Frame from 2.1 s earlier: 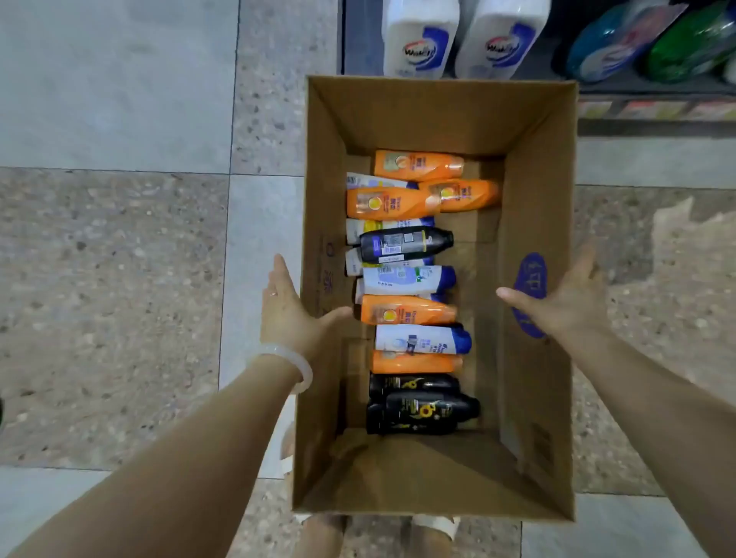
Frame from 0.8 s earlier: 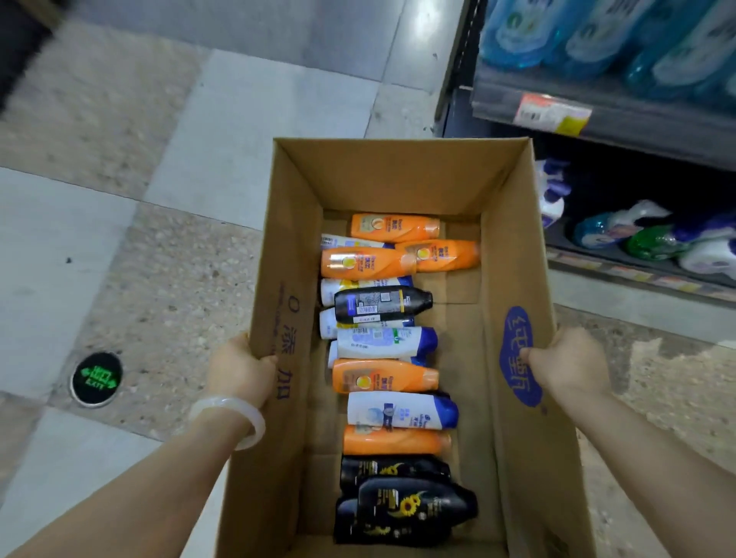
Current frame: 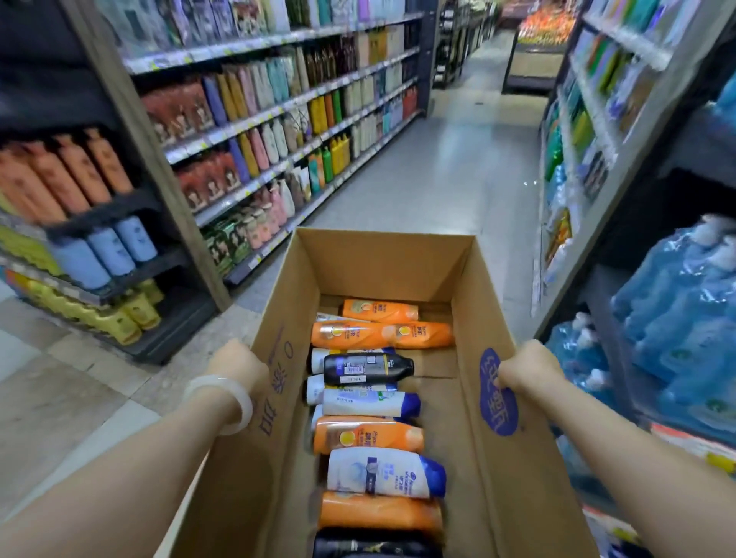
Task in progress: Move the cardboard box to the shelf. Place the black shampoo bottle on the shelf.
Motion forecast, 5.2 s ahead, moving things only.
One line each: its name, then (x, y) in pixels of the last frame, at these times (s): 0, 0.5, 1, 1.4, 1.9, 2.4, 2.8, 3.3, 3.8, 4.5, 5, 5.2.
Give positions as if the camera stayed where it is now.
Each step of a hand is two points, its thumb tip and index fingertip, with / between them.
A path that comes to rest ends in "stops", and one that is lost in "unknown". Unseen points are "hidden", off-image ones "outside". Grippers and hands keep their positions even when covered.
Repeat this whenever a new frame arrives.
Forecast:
open cardboard box: (385, 426) (387, 230) (430, 152) (454, 118) (482, 97) (495, 95) (507, 112) (509, 155) (505, 174) stops
left hand: (256, 370)/(254, 373) (320, 207)/(313, 207) (387, 136)/(383, 137) (419, 105)/(420, 105) (453, 88)/(453, 88) (472, 84)/(473, 84) (486, 104)/(488, 103) (489, 146)/(490, 147) (488, 165)/(487, 166) (499, 158)/(495, 154) (497, 164)/(496, 166) (499, 170)/(498, 171)
right hand: (503, 378)/(514, 374) (458, 203)/(467, 196) (481, 140)/(485, 134) (499, 112)/(500, 105) (517, 91)/(519, 85) (526, 89)/(532, 90) (534, 109)/(536, 110) (529, 153)/(533, 155) (528, 173)/(532, 174) (521, 165)/(527, 163) (501, 174)/(504, 180) (502, 179)/(505, 186)

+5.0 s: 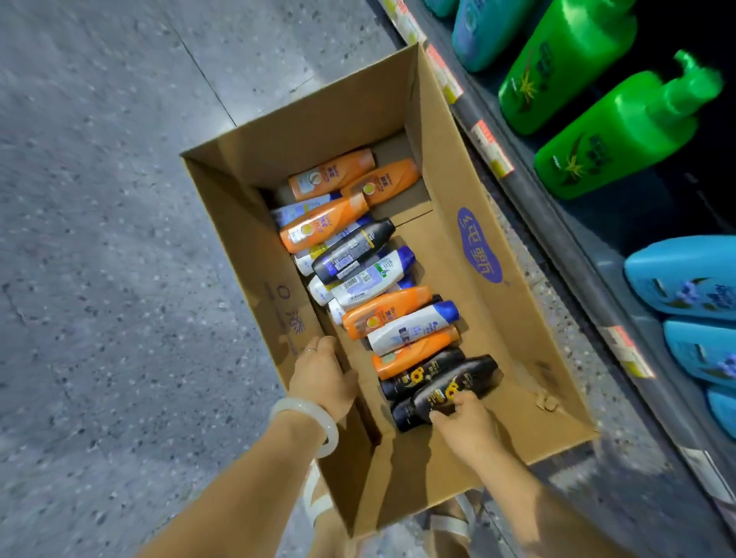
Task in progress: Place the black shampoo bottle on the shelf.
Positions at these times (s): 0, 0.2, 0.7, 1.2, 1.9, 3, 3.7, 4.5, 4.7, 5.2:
black shampoo bottle: (353, 251) (353, 251) (356, 245) (359, 247) (390, 265) hidden hidden hidden hidden hidden
black shampoo bottle: (455, 384) (455, 384) (461, 408) (465, 401) (476, 346) hidden hidden hidden hidden hidden
left hand: (351, 365)/(339, 341) (367, 342)/(356, 319) (364, 260)/(347, 232) (368, 265)/(347, 238) (414, 287)/(413, 273) unknown
right hand: (432, 411)/(449, 398) (434, 395)/(460, 390) (435, 375)/(478, 390) (423, 369)/(473, 378) (470, 350)/(479, 342) unknown

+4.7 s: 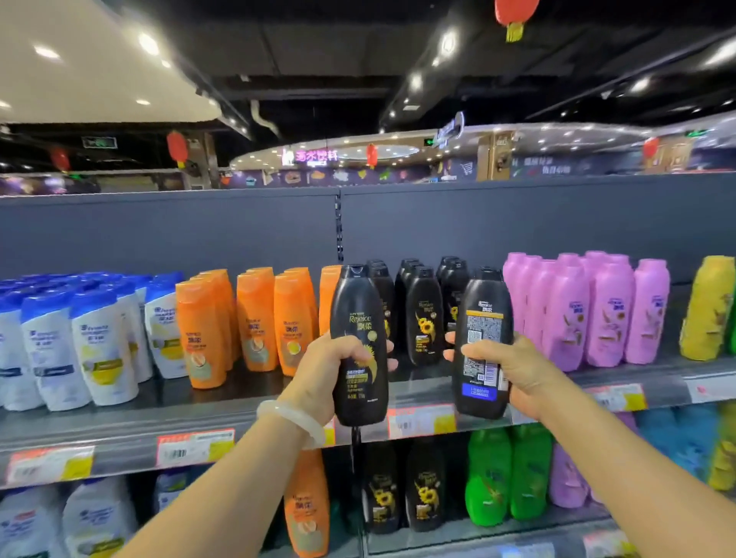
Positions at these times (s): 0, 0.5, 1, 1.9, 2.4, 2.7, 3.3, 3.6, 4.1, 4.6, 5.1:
black shampoo bottle: (359, 345) (369, 319) (394, 327) (395, 319) (395, 319) (395, 319) (394, 327) (394, 325) (387, 321) stops
black shampoo bottle: (483, 343) (500, 322) (505, 316) (496, 315) (482, 317) (479, 317) (479, 319) (478, 319) (467, 314) stops
left hand: (368, 362)/(386, 339) (385, 335)/(389, 314) (406, 332)/(395, 318) (456, 368)/(444, 330) (419, 342)/(427, 326) (405, 347)/(412, 329) (400, 359)/(372, 328) (410, 361)/(371, 331) (400, 352)/(374, 332) (396, 348)/(372, 328) (398, 345)/(372, 327)
right hand: (455, 355)/(452, 335) (473, 329)/(476, 312) (480, 326)/(482, 306) (472, 316)/(485, 301) (451, 314)/(495, 299) (450, 333)/(495, 291) (455, 356)/(504, 319) (450, 354)/(496, 324) (447, 346)/(480, 329) stops

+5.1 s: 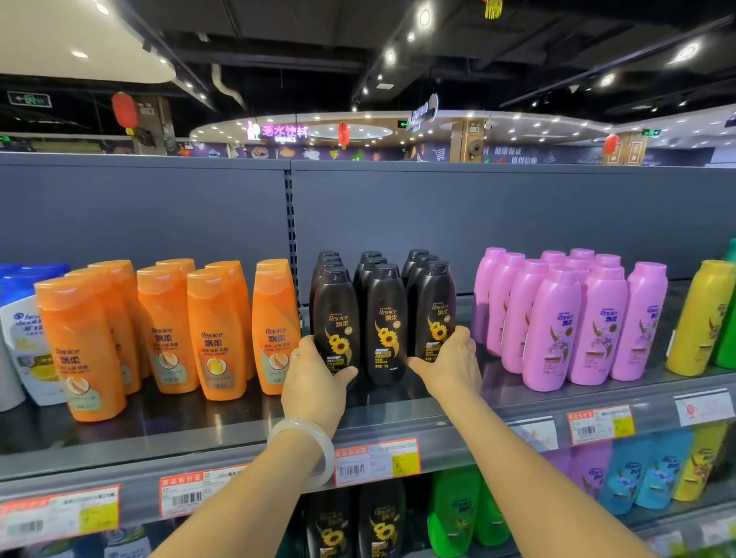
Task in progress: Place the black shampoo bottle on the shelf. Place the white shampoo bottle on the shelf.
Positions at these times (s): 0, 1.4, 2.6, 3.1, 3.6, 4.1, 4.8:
left hand: (352, 361)/(322, 337) outside outside outside outside outside outside
right hand: (410, 356)/(450, 332) outside outside outside outside outside outside

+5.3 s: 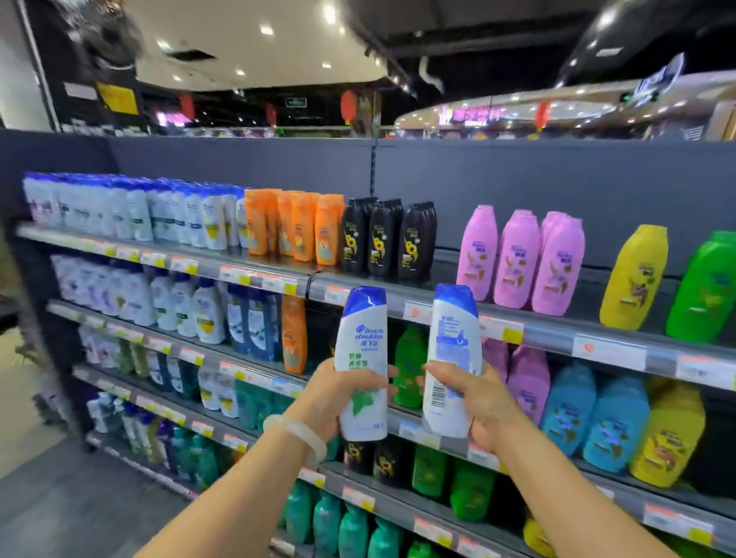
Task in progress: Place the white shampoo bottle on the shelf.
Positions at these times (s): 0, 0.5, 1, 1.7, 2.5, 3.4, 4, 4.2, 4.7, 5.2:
white shampoo bottle with blue cap and green label: (362, 364) (132, 321) (28, 286) (102, 221) (151, 209) (156, 213) (148, 211) stops
white shampoo bottle with blue cap and blue label: (452, 360) (214, 307) (94, 266) (142, 216) (156, 204) (164, 212) (159, 211) (163, 214) (164, 206) (163, 206)
left hand: (388, 385)/(388, 365) (154, 340)/(170, 325) (45, 296)/(68, 288) (111, 230)/(128, 228) (166, 223)/(164, 216) (172, 227)/(156, 212) (165, 235)/(149, 216) (164, 237)/(159, 226) (150, 244)/(149, 219) (153, 226)/(165, 217)
right hand: (424, 369)/(429, 357) (194, 318)/(204, 306) (84, 276)/(91, 268) (133, 224)/(140, 219) (138, 210)/(176, 213) (154, 219)/(176, 217) (156, 219)/(171, 216) (165, 223)/(170, 218) (162, 208)/(178, 203) (157, 209)/(182, 202)

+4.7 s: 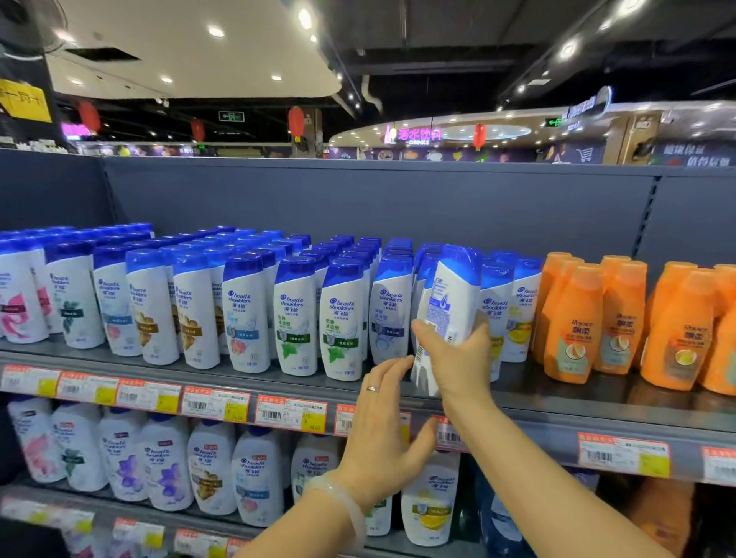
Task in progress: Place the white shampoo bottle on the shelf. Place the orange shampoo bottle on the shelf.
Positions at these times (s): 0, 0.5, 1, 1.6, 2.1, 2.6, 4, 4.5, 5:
white shampoo bottle with blue cap and blue label: (446, 320) (407, 312) (385, 321) (393, 323) (389, 320) (390, 318) (394, 322) hidden hidden
left hand: (436, 418)/(421, 357) (402, 364)/(411, 336) (376, 352)/(381, 328) (374, 362)/(376, 357) (367, 359)/(368, 360) (375, 359)/(370, 360) (503, 518)/(495, 480) outside outside
right hand: (414, 319)/(446, 304) (377, 317)/(413, 293) (381, 362)/(394, 344) (384, 371)/(405, 343) (388, 368)/(406, 362) (392, 364)/(408, 356) (554, 519)/(545, 485) unknown

